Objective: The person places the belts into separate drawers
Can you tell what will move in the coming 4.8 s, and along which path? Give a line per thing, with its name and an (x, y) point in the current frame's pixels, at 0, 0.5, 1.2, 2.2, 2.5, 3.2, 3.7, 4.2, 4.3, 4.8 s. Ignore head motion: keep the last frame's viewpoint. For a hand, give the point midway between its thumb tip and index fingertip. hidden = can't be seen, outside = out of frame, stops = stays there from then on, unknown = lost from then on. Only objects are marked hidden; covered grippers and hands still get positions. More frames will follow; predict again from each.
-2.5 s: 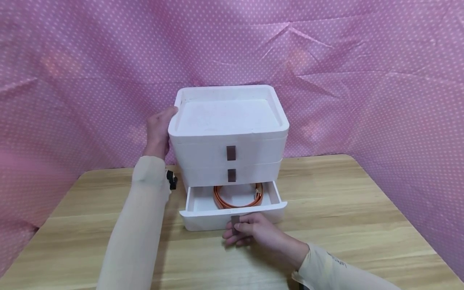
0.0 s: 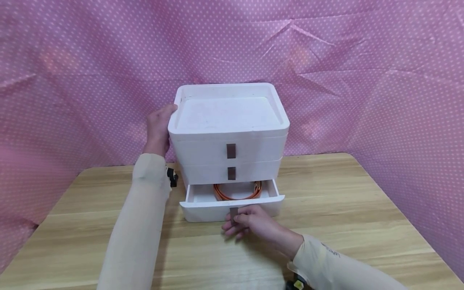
white plastic drawer with brown tab: (231, 204) (231, 203) (232, 203) (231, 199) (231, 199) (230, 198) stops
right hand: (226, 219) (227, 219) (227, 217) (226, 212) (227, 212) (225, 210) (225, 208) stops

